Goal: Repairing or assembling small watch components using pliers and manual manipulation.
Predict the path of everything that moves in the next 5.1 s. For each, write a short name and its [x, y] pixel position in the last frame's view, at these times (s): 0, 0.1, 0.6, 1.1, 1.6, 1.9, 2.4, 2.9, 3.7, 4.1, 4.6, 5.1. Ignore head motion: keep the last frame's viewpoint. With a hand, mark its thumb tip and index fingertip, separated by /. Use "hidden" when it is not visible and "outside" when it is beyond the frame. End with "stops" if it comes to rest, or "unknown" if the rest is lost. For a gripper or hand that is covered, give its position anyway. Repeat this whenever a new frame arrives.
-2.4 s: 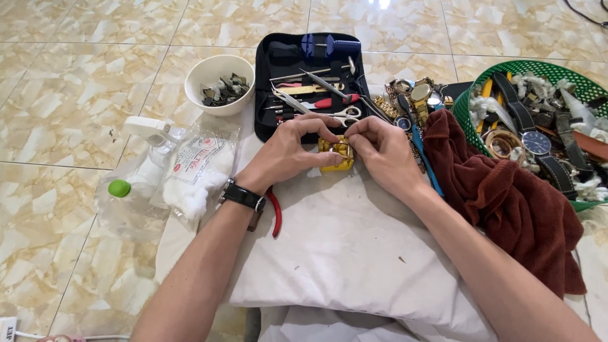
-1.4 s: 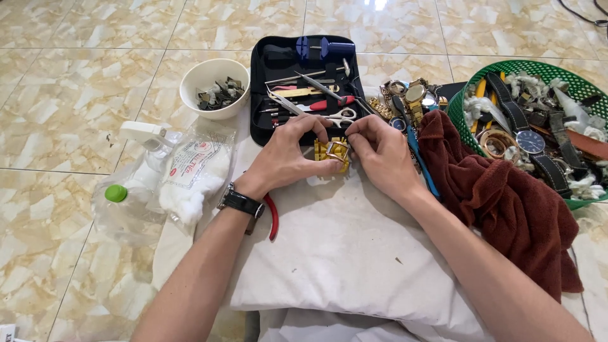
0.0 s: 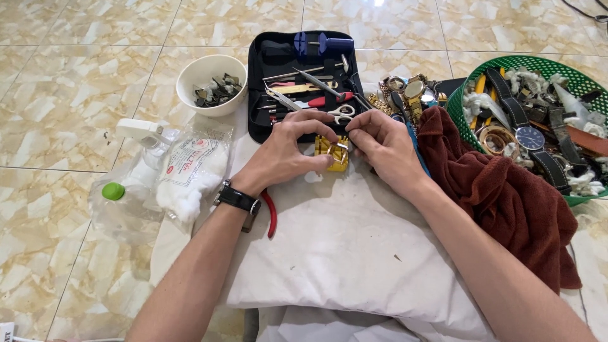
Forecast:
left hand: [331, 163]/[337, 142] [330, 159]/[339, 137] [346, 159]/[328, 142] [340, 162]/[335, 141] [337, 163]/[336, 143] [336, 162]/[336, 144] [336, 160]/[338, 141] [338, 162]/[343, 140] [340, 164]/[343, 140] [335, 149]/[338, 141] stops
right hand: [356, 134]/[350, 129] [356, 134]/[349, 129] [353, 134]/[347, 129] [349, 143]/[342, 137] [349, 143]/[341, 140] [351, 141]/[340, 139] [349, 142]/[339, 139] [352, 150]/[344, 145] [353, 148]/[344, 146] [357, 138]/[348, 132] [352, 141]/[344, 133] [346, 151]/[341, 145]

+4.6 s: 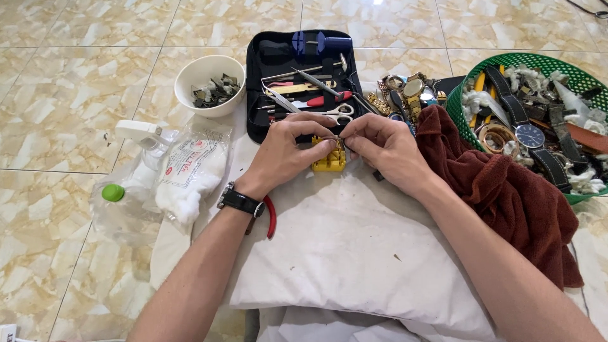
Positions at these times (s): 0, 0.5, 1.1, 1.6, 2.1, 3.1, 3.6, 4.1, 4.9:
yellow plastic watch band holder block: [329, 155] [329, 155] [329, 155] [326, 156] [300, 155] [302, 154] [289, 120] [298, 102] [298, 102]
red-handled pliers: [269, 205] [269, 205] [269, 205] [269, 205] [269, 205] [269, 205] [269, 205] [269, 205] [309, 140]
small metal watch buckle: [337, 142] [335, 141] [336, 135] [345, 127] [343, 127] [340, 133] stops
left hand: [332, 145]/[336, 140] [332, 144]/[335, 139] [301, 111]/[311, 117] [337, 178]/[336, 134] [282, 146]/[286, 136] [311, 149]/[301, 124] [297, 139]/[296, 100] [318, 151]/[310, 131] [328, 145]/[323, 135]
right hand: [350, 140]/[342, 133] [344, 151]/[338, 145] [352, 141]/[348, 137] [360, 130]/[356, 124] [357, 132]/[354, 124] [353, 136]/[349, 130] [354, 137]/[349, 131] [356, 137]/[351, 130] [351, 139]/[346, 132]

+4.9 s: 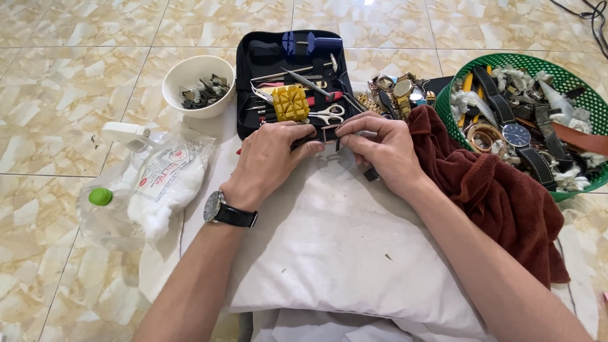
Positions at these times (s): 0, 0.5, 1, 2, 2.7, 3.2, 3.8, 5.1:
left hand: [321, 145]/[317, 136] [328, 148]/[325, 136] [321, 144]/[325, 141] [324, 145]/[321, 130] [322, 154]/[322, 135] [322, 155]/[321, 142] [323, 158]/[321, 146] [322, 151]/[326, 144]
right hand: [345, 140]/[340, 133] [339, 144]/[335, 139] [341, 144]/[334, 139] [307, 195]/[295, 195] [349, 139]/[337, 137] [339, 142]/[334, 130] [320, 150]/[322, 143] [332, 147]/[326, 139]

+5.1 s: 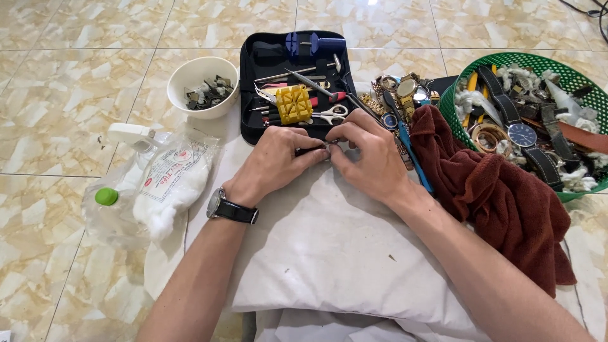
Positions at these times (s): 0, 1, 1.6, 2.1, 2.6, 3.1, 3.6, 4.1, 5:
left hand: [324, 151]/[328, 144] [319, 147]/[322, 138] [315, 155]/[315, 149] [315, 160]/[315, 149] [320, 152]/[315, 141] [320, 151]/[312, 142] [317, 149]/[311, 143] [320, 154]/[312, 145] [318, 157]/[312, 147]
right hand: [333, 147]/[328, 138] [341, 145]/[340, 139] [328, 158]/[321, 146] [327, 151]/[325, 147] [332, 149]/[330, 142] [365, 137]/[357, 133] [344, 142]/[339, 137] [349, 142]/[344, 135] [349, 139]/[343, 132]

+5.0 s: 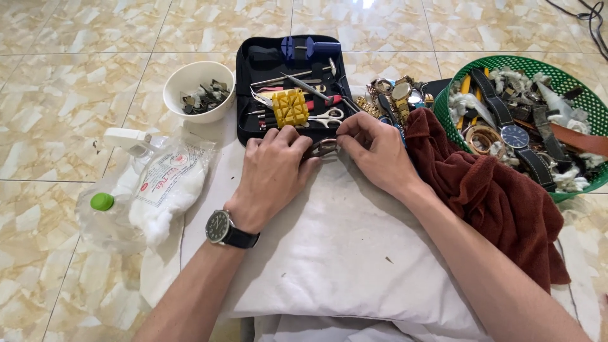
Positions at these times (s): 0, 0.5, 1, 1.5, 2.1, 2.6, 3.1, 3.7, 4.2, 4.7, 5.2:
red-handled pliers: [311, 152] [314, 151] [312, 151] [320, 151] [322, 147] [320, 150] [323, 150] [321, 152] [320, 153] [328, 150] [322, 145]
left hand: [315, 160]/[308, 149] [323, 155]/[313, 150] [321, 154]/[313, 143] [331, 155]/[313, 150] [318, 159]/[313, 145] [329, 156]/[313, 149] [328, 155]/[314, 151] [327, 155]/[315, 153] [325, 162]/[314, 149] [327, 160]/[320, 151] [327, 153]/[316, 144]
right hand: [345, 141]/[340, 135] [347, 141]/[341, 134] [349, 134]/[346, 127] [350, 134]/[342, 128] [349, 137]/[334, 130] [346, 137]/[331, 133] [338, 136]/[326, 132] [339, 139]/[328, 132] [344, 134]/[331, 129] stops

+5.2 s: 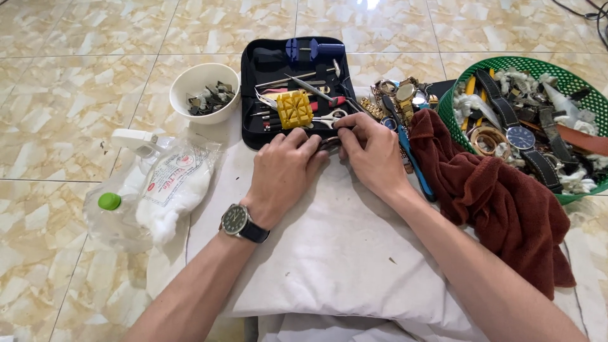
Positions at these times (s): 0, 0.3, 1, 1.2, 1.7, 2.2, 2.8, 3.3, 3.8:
right hand: [344, 133]/[335, 128] [345, 132]/[332, 129] [337, 133]/[327, 131] [339, 132]/[329, 130] [342, 131]/[331, 128] [341, 132]/[329, 128] [340, 137]/[327, 134] [337, 138]/[324, 133] [333, 141]/[322, 137]

